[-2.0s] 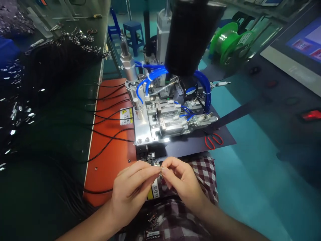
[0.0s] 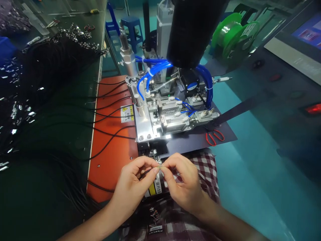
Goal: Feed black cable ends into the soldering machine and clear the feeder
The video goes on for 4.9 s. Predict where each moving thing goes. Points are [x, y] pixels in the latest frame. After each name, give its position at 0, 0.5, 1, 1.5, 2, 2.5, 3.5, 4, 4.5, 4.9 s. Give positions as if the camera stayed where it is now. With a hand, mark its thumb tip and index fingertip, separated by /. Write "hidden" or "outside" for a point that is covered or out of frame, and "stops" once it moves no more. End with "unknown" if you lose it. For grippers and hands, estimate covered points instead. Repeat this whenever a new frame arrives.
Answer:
black cable with stripped colored wire ends: [160, 167] [159, 169] [160, 166] [159, 166] [160, 171] [160, 174] [160, 171] [157, 167] [152, 154] [154, 152]
left hand: [160, 168]/[160, 169] [159, 167]/[157, 170] [161, 165]/[157, 169] [152, 172]/[161, 172] [162, 164]/[157, 169] [163, 169]/[162, 170] [160, 168]/[156, 171] [159, 170]/[155, 165] [143, 157]/[151, 155] [144, 159]/[153, 152]
right hand: [164, 168]/[164, 174] [164, 171]/[162, 174] [161, 165]/[163, 173] [163, 165]/[164, 172] [161, 167]/[164, 174] [163, 169]/[166, 176] [161, 167]/[165, 174] [162, 162]/[164, 168] [157, 150]/[160, 154] [157, 148]/[160, 153]

